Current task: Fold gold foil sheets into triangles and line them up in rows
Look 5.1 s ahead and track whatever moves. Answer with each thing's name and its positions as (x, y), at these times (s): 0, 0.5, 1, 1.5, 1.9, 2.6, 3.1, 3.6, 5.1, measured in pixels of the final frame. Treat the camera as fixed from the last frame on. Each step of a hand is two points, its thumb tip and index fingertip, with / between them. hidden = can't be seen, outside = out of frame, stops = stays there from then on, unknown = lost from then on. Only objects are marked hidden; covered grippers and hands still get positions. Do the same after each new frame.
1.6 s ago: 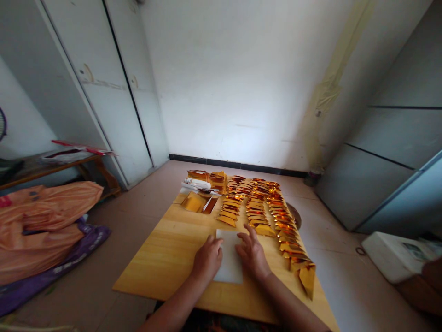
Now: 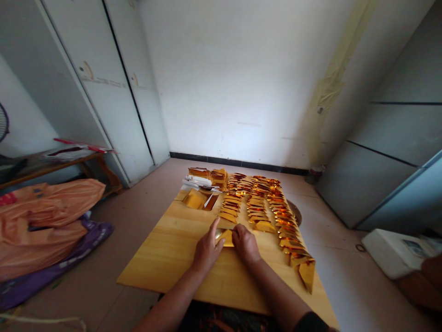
left hand: (220, 239)/(218, 219) (219, 239)/(221, 226) (220, 239)/(220, 221) (220, 238)/(223, 228) (223, 239)/(225, 233) (228, 236)/(230, 232) (226, 241)/(230, 229) (224, 242)/(230, 229) (225, 228)/(224, 231)
right hand: (236, 230)/(233, 234) (234, 229)/(234, 231) (235, 229)/(235, 231) (238, 230)/(235, 231) (239, 230)/(236, 229) (238, 234)/(235, 235) (233, 243)/(234, 243) (240, 246)/(238, 242) (242, 230)/(240, 232)

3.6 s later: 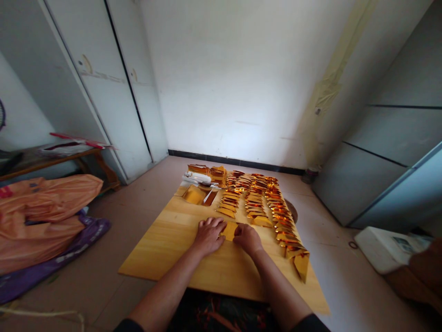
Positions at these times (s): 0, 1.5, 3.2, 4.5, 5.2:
left hand: (223, 236)/(228, 224) (224, 224)/(222, 226) (225, 219)/(220, 223) (226, 221)/(223, 221) (227, 225)/(222, 223)
right hand: (238, 240)/(235, 236) (240, 226)/(238, 227) (241, 227)/(239, 227) (236, 228)/(234, 227) (235, 226)/(232, 228)

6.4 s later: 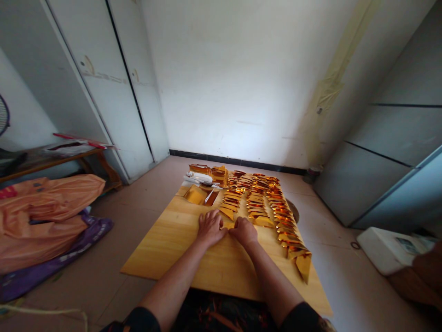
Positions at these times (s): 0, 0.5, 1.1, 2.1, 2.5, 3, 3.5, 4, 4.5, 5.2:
right hand: (232, 230)/(235, 228) (240, 232)/(237, 229) (250, 231)/(243, 230) (242, 230)/(241, 227) (242, 230)/(239, 230) (238, 232)/(239, 233) (236, 239)/(235, 238) (239, 237)/(235, 234) (238, 230)/(236, 235) (242, 230)/(239, 230)

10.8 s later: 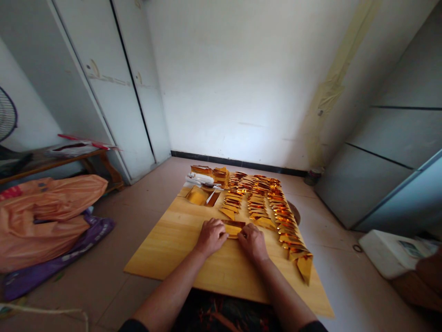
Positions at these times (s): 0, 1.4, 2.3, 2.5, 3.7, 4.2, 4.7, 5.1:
left hand: (226, 234)/(224, 236) (224, 236)/(226, 230) (216, 242)/(227, 238) (222, 241)/(225, 240) (228, 233)/(226, 232) (222, 232)/(225, 231) (221, 232)/(226, 217) (221, 232)/(229, 222)
right hand: (242, 234)/(241, 238) (241, 238)/(239, 234) (246, 251)/(240, 244) (243, 253)/(239, 244) (238, 233)/(239, 234) (248, 237)/(246, 237) (249, 238)/(244, 217) (249, 235)/(243, 228)

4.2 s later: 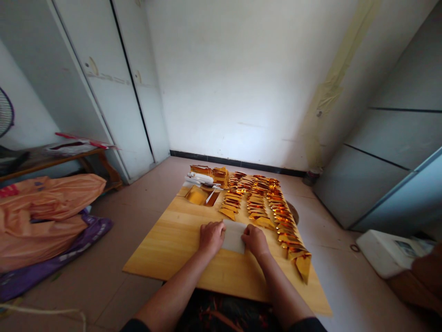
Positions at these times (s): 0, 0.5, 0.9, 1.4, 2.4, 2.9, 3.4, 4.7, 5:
left hand: (221, 232)/(224, 231) (220, 232)/(226, 217) (221, 231)/(229, 222) (223, 231)/(228, 234) (225, 234)/(226, 235) (225, 236)/(226, 234) (225, 235)/(227, 235) (231, 254)/(236, 238) (232, 253)/(236, 237)
right hand: (248, 236)/(245, 237) (248, 237)/(243, 216) (248, 235)/(242, 228) (244, 235)/(240, 237) (234, 229)/(236, 231) (236, 232)/(238, 232) (246, 237)/(246, 237) (241, 254)/(236, 244) (239, 250)/(235, 244)

